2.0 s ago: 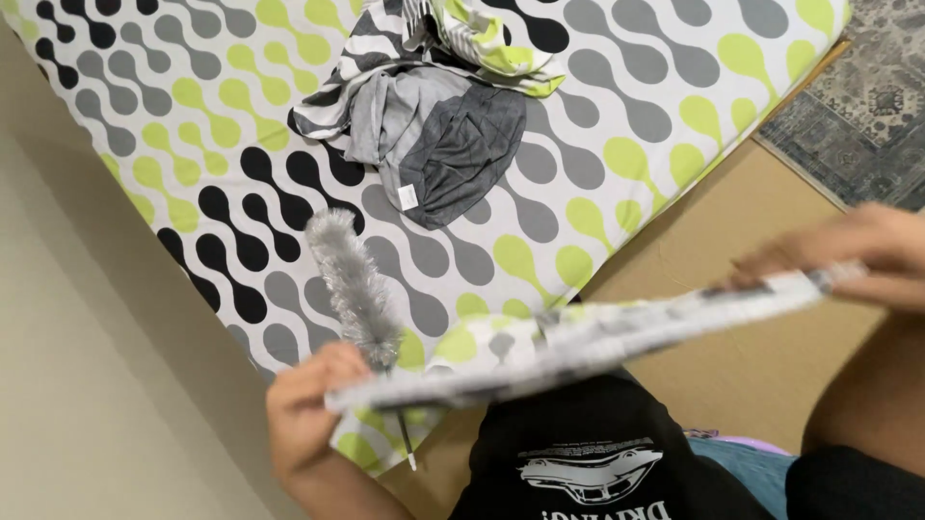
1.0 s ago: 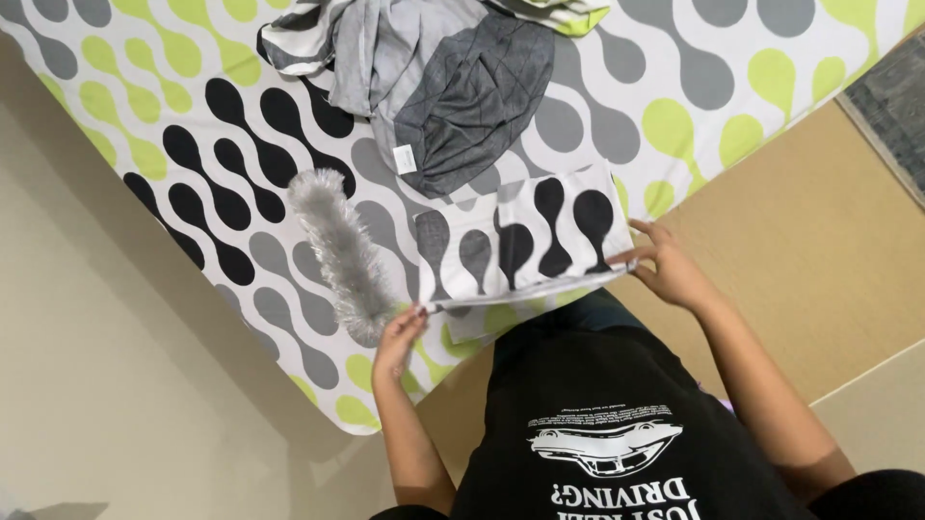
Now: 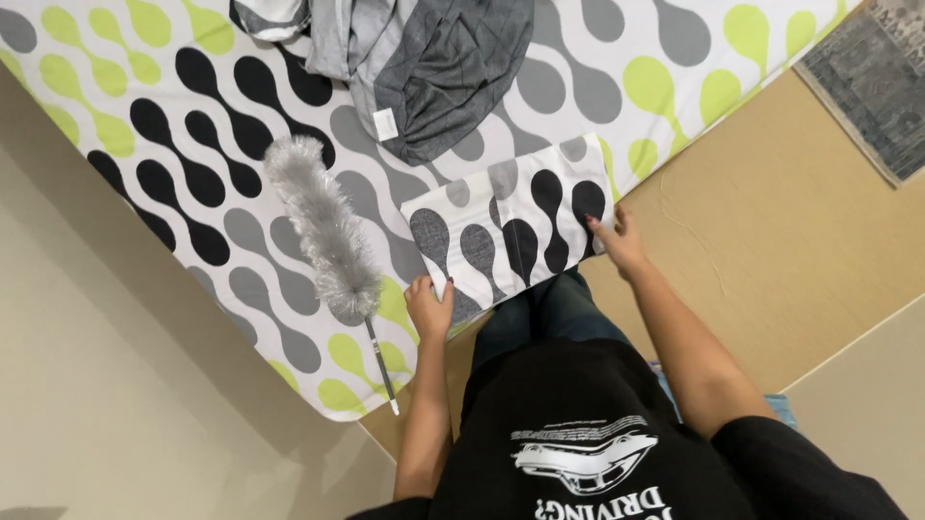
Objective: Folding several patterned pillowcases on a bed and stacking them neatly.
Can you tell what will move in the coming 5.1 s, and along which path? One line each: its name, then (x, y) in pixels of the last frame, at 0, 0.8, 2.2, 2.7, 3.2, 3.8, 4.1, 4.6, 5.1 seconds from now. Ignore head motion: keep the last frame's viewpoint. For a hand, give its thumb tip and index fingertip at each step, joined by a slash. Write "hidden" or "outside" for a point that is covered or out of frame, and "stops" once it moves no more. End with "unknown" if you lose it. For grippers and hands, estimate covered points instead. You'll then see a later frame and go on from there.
white pillowcase with green, gray and black pattern: (509, 224) (496, 235) (513, 201) (504, 192) (480, 201) (511, 188) (505, 199) (490, 186) (488, 183)
left hand: (451, 281)/(433, 279) (437, 288)/(432, 287) (462, 288)/(460, 293) (447, 293)/(428, 275) (397, 259)/(388, 236) (464, 290)/(459, 272) (467, 279)/(468, 271) (452, 279)/(444, 275) (455, 271)/(459, 276)
right hand: (591, 221)/(614, 202) (577, 267)/(581, 264) (628, 203)/(626, 206) (626, 191)/(630, 198) (577, 131)/(577, 131) (628, 183)/(641, 170) (551, 149)/(556, 103) (612, 160)/(604, 152) (588, 175)/(606, 178)

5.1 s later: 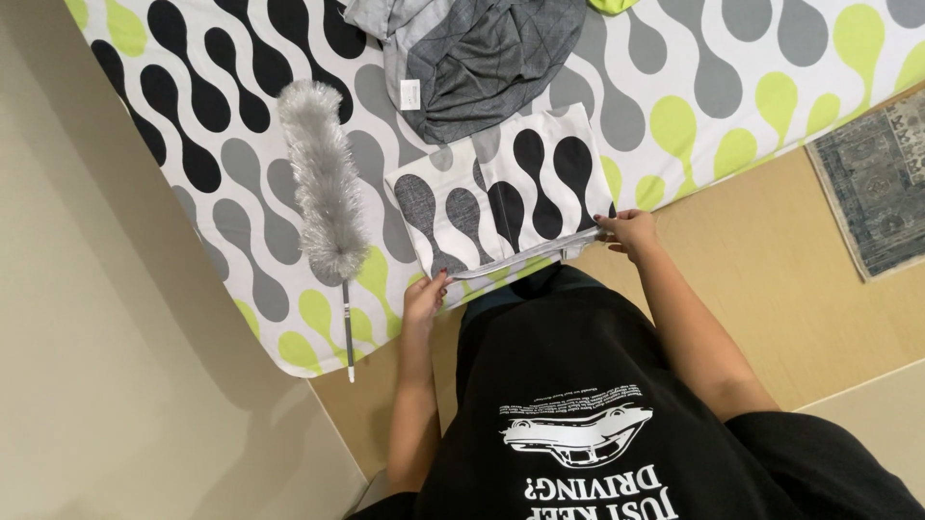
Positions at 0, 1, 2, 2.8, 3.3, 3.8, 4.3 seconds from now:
white pillowcase with green, gray and black pattern: (499, 195) (515, 216) (500, 213) (511, 218) (507, 230) (516, 213) (508, 204)
left hand: (441, 271)/(443, 278) (444, 293)/(445, 273) (431, 284)/(435, 287) (431, 300)/(433, 300) (434, 308)/(421, 297) (544, 245)/(525, 209) (529, 181)/(513, 143)
right hand: (595, 213)/(609, 221) (623, 216)/(623, 215) (601, 232)/(613, 233) (610, 250)/(608, 263) (618, 235)/(641, 238) (590, 204)/(609, 172) (562, 174)/(570, 142)

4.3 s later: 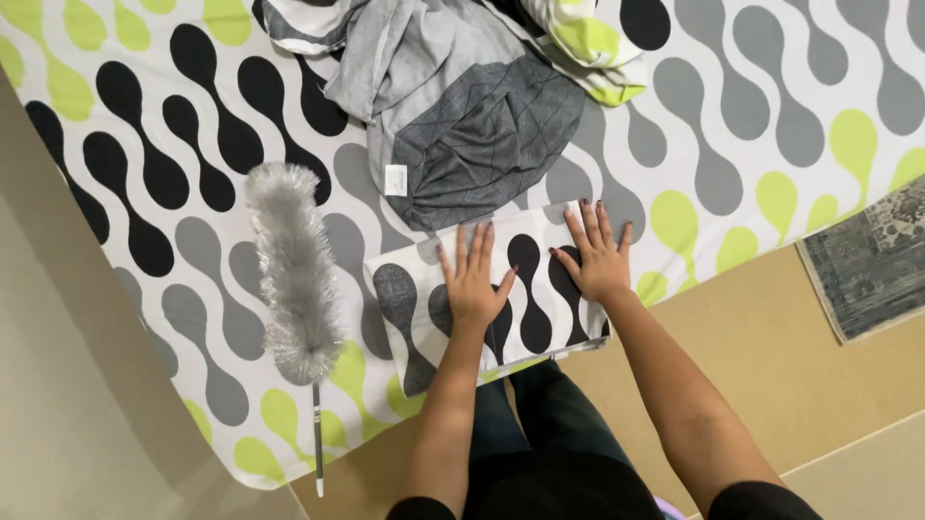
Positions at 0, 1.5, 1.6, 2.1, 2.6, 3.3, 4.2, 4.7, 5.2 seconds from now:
white pillowcase with green, gray and black pattern: (491, 293) (481, 248) (478, 246) (465, 205) (475, 256) (463, 257) (463, 268) (463, 278) (468, 266)
left hand: (514, 269)/(493, 228) (378, 226)/(346, 213) (378, 226)/(362, 217) (314, 280)/(310, 271) (385, 352)/(395, 338) (504, 316)/(485, 273) (425, 259)/(408, 225) (417, 301)/(405, 265) (383, 335)/(352, 313)
right hand: (551, 253)/(558, 215) (567, 162)/(598, 136) (551, 170)/(581, 146) (603, 208)/(598, 189) (599, 289)/(587, 271) (522, 264)/(536, 229) (509, 226)/(500, 199) (486, 267)/(477, 236) (593, 258)/(605, 250)

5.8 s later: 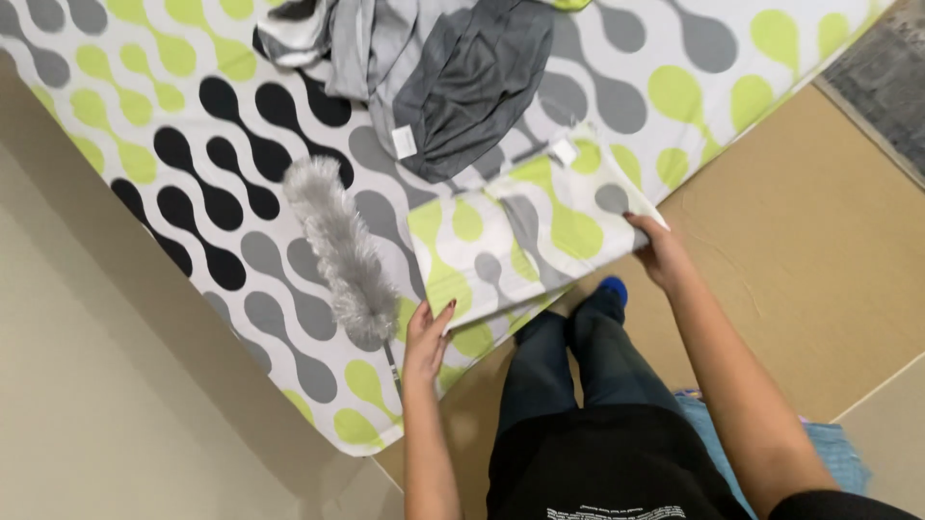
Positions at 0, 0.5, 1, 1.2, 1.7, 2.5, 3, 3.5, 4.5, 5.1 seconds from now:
white pillowcase with green, gray and black pattern: (530, 231) (565, 364) outside outside outside outside outside outside outside outside
left hand: (451, 308)/(446, 294) (431, 380)/(439, 318) (597, 400)/(647, 334) (732, 461)/(790, 406) outside outside outside outside outside outside
right hand: (635, 218)/(628, 213) (704, 371)/(692, 353) outside outside outside outside outside outside outside outside

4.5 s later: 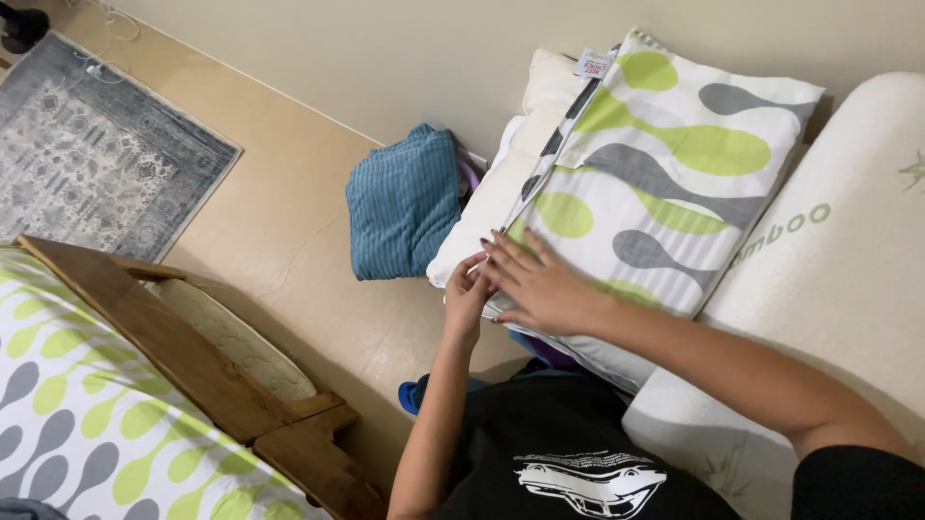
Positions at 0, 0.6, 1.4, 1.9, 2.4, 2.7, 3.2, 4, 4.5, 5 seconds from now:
white pillowcase with green, gray and black pattern: (658, 181) (774, 231) hidden hidden hidden hidden hidden hidden hidden hidden
left hand: (487, 269)/(487, 258) (433, 368)/(434, 353) outside (257, 513)/outside (242, 458)/(263, 473) (250, 460)/(266, 464) (189, 494)/outside outside outside outside
right hand: (498, 321)/(484, 261) (441, 440)/(412, 386) outside (218, 454)/(226, 448) (170, 436)/(157, 438) (185, 423)/(179, 423) (107, 489)/(98, 500) (195, 457)/(191, 436) (131, 517)/outside outside

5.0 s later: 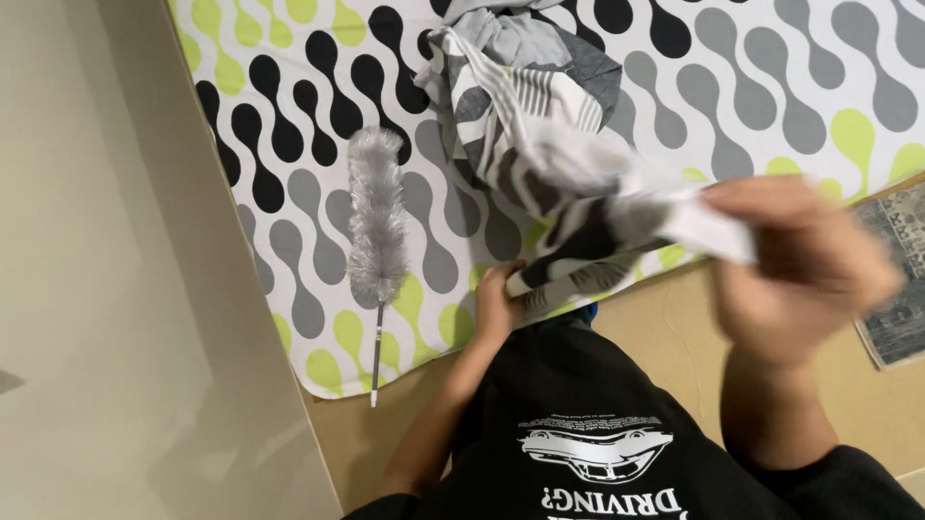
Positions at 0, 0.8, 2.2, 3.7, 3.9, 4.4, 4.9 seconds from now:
patterned pillowcase with striped back: (556, 173) (520, 216) (524, 245) (456, 55) (529, 125) (531, 190) (555, 53)
left hand: (519, 286)/(519, 263) (389, 256)/(399, 243) (419, 344)/(425, 344) (199, 172)/(139, 107) (357, 280)/(331, 230) (418, 319)/(419, 322) (328, 189)/(270, 154)
right hand: (713, 224)/(715, 204) (682, 274)/(664, 252) (670, 333)/(668, 337) (868, 67)/(889, 13) (741, 195)/(736, 159) (662, 309)/(652, 296) unknown

